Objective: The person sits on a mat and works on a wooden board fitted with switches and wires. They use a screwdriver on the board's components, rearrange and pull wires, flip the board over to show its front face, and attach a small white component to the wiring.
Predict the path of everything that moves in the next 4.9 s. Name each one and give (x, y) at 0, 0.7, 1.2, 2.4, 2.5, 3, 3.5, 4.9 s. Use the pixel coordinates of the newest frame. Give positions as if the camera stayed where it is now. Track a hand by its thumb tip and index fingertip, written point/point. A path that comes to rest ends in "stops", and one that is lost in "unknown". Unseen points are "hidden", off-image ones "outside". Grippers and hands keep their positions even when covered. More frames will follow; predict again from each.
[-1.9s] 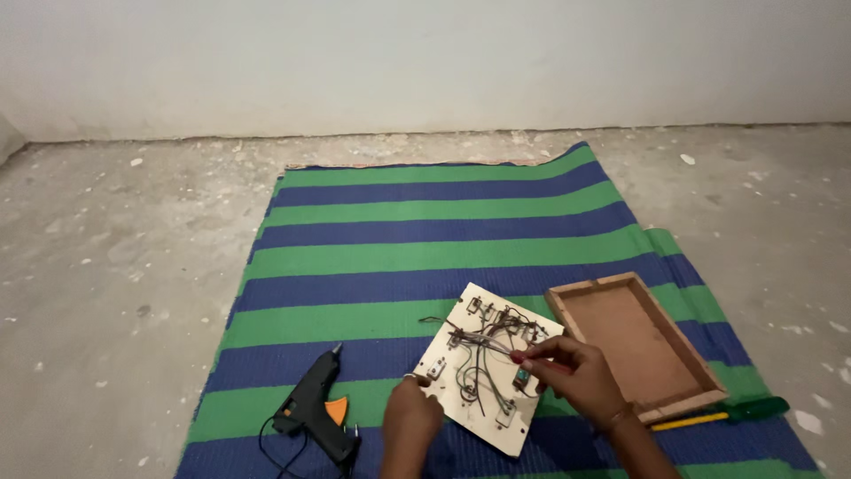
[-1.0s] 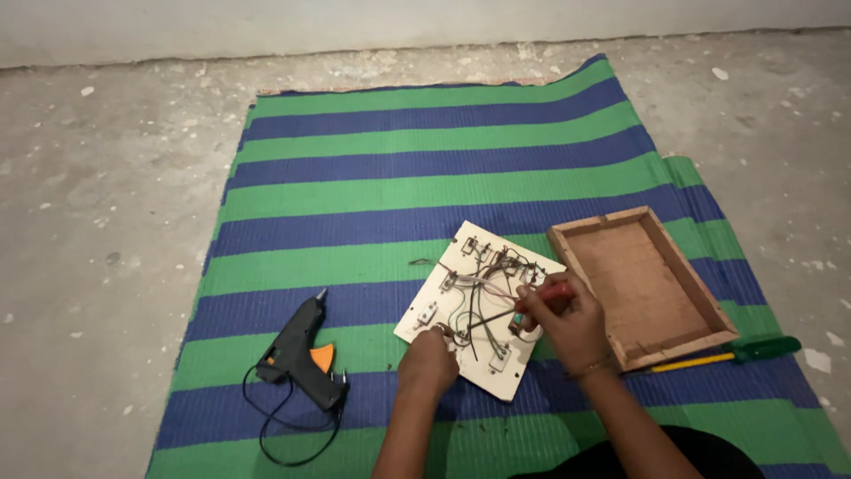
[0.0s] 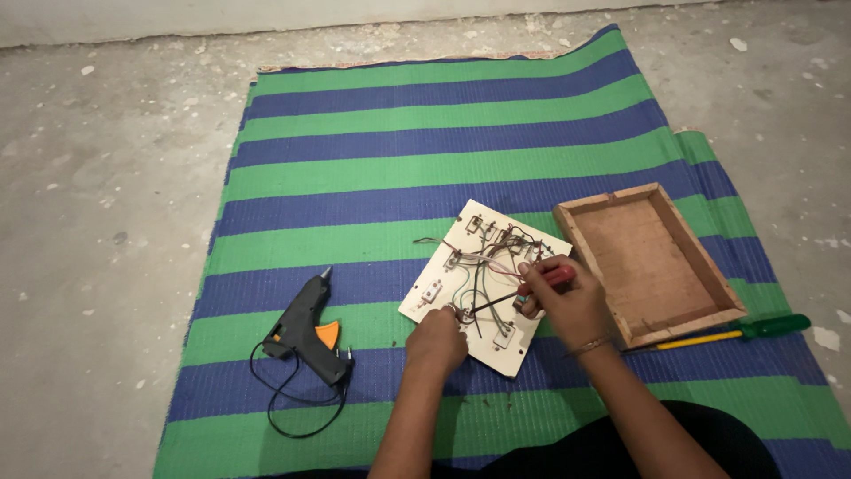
red-handled screwdriver: (524, 290) (500, 293) (490, 287) (487, 290) (485, 293) (484, 298) (487, 293) (493, 295)
left hand: (460, 334)/(456, 319) (451, 311)/(468, 289) (472, 307)/(477, 298) (461, 323)/(467, 312) (465, 321)/(466, 315) (464, 318)/(468, 314) (457, 320)/(463, 305) (469, 311)/(480, 307)
right hand: (525, 271)/(531, 275) (477, 291)/(500, 291) (476, 298)/(493, 275) (479, 302)/(481, 286) (478, 306)/(479, 292) (489, 307)/(477, 297) (491, 301)/(483, 287) (492, 308)/(487, 291)

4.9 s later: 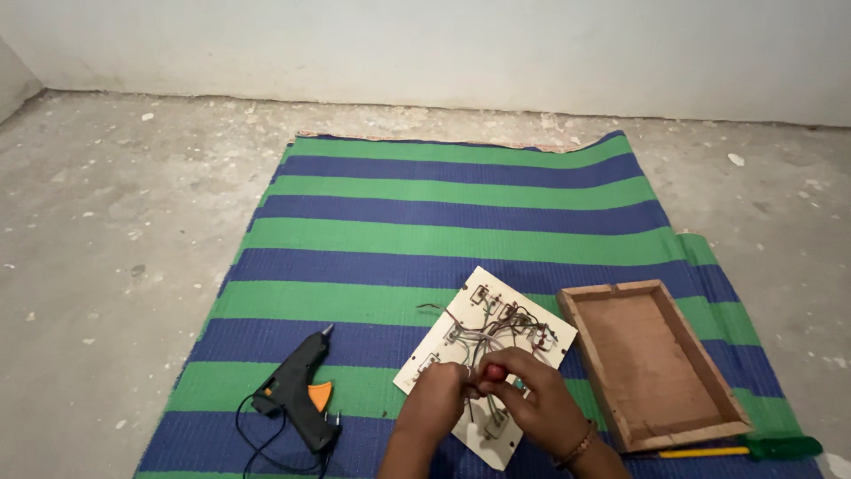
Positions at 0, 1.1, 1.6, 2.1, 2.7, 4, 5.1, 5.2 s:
red-handled screwdriver: (491, 374) (487, 370) (488, 371) (483, 376) (478, 382) (495, 378) (582, 419) (564, 427)
left hand: (465, 387)/(476, 385) (479, 385)/(475, 386) (452, 401)/(465, 384) (472, 392)/(472, 386) (470, 390)/(471, 383) (476, 393)/(476, 386) (447, 369)/(437, 338) (436, 371)/(424, 336)
right hand: (489, 388)/(485, 369) (479, 376)/(485, 372) (481, 379)/(487, 373) (478, 387)/(483, 378) (477, 393)/(480, 385) (496, 319)/(521, 361) (636, 366)/(636, 407) (613, 371)/(615, 411)

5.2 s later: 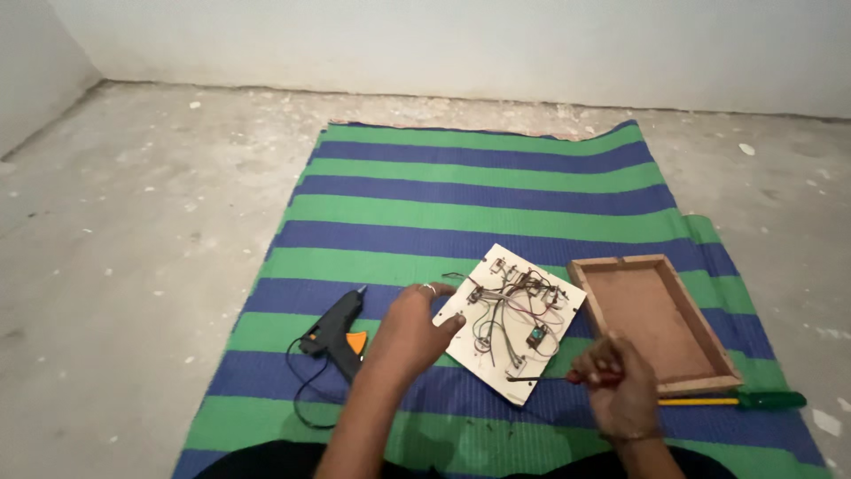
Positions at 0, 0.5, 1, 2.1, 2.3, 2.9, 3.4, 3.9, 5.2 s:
red-handled screwdriver: (570, 378) (482, 403) (516, 426) (545, 356) (541, 354) (554, 354) (547, 354) (538, 353) (515, 342)
left hand: (459, 322)/(447, 294) (458, 363)/(447, 332) (464, 380)/(463, 368) (494, 386)/(490, 369) (497, 389)/(491, 371) (508, 414)/(490, 370) (512, 429)/(493, 373) (509, 436)/(492, 375) (499, 408)/(487, 367)
right hand: (617, 329)/(617, 363) (470, 359)/(475, 386) (506, 429)/(514, 428) (534, 352)/(548, 364) (532, 352)/(548, 366) (548, 351)/(560, 369) (531, 351)/(552, 374) (519, 347)/(542, 371) (532, 337)/(541, 341)

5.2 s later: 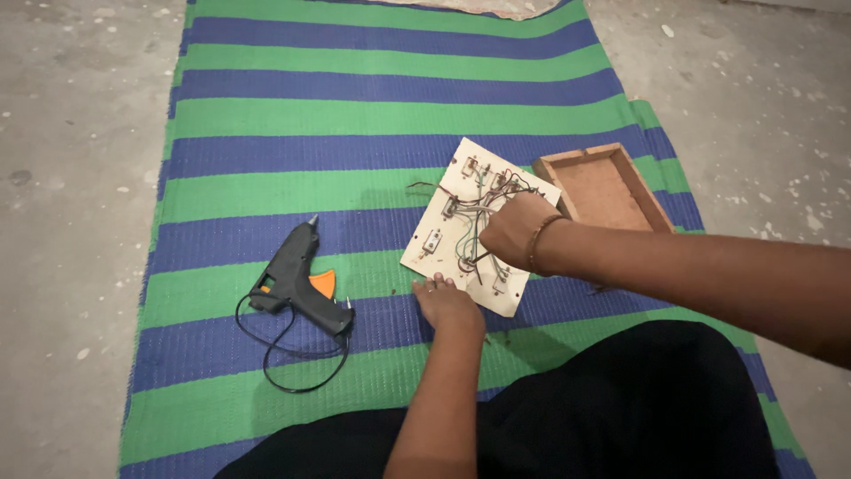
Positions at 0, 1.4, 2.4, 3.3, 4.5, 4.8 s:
red-handled screwdriver: (489, 251) (488, 254) (484, 256) (515, 226) (509, 235) (508, 239)
left hand: (471, 317)/(450, 280) (470, 311)/(451, 280) (456, 262)/(466, 245) (472, 255)/(479, 243) (436, 269)/(449, 259) (443, 271)/(455, 265)
right hand: (507, 243)/(515, 246) (510, 260)/(522, 249) (508, 261)/(518, 264) (516, 234)/(516, 219) (516, 225)/(514, 223) (509, 238)/(509, 233)

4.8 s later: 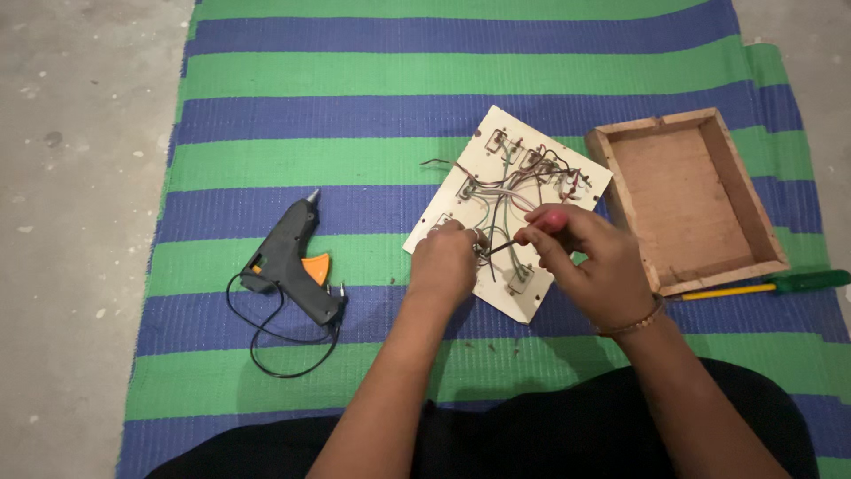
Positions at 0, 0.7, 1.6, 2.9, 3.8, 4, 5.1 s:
left hand: (465, 252)/(481, 246) (470, 257)/(487, 242) (492, 248)/(505, 242) (501, 254)/(494, 243) (494, 252)/(496, 238) (495, 251)/(502, 241) (496, 253)/(499, 244)
right hand: (529, 234)/(531, 227) (525, 243)/(525, 230) (516, 244)/(521, 220) (531, 240)/(543, 206) stops

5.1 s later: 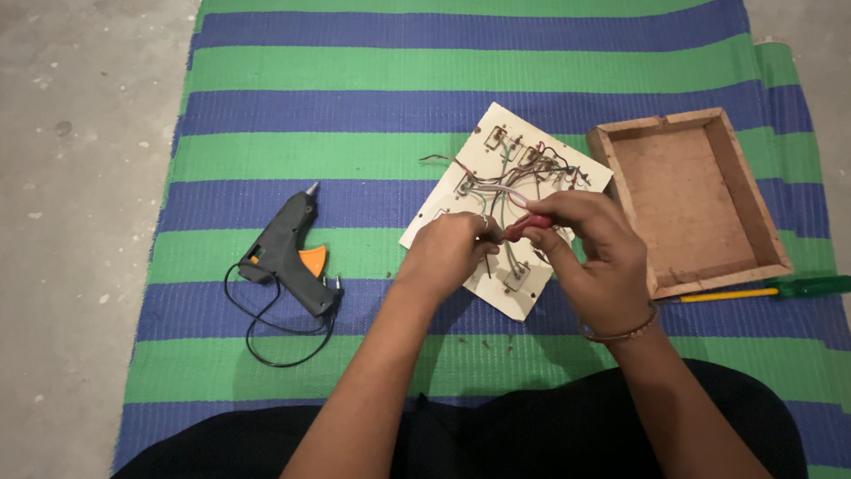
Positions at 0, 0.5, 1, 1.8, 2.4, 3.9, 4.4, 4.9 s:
red-handled screwdriver: (520, 230) (516, 232) (522, 232) (515, 235) (520, 233) (563, 212) stops
left hand: (494, 250)/(497, 242) (489, 250)/(494, 241) (492, 252)/(494, 241) (494, 253)/(492, 243) (496, 252)/(499, 246) (473, 251)/(478, 252) (474, 248)/(468, 249) (470, 248)/(476, 242)
right hand: (532, 234)/(534, 204) (528, 239)/(530, 207) (529, 234)/(542, 205) (514, 252)/(531, 216) (521, 239)/(546, 201) (578, 203)/(598, 172) (580, 202)/(603, 172) (577, 204)/(596, 175)

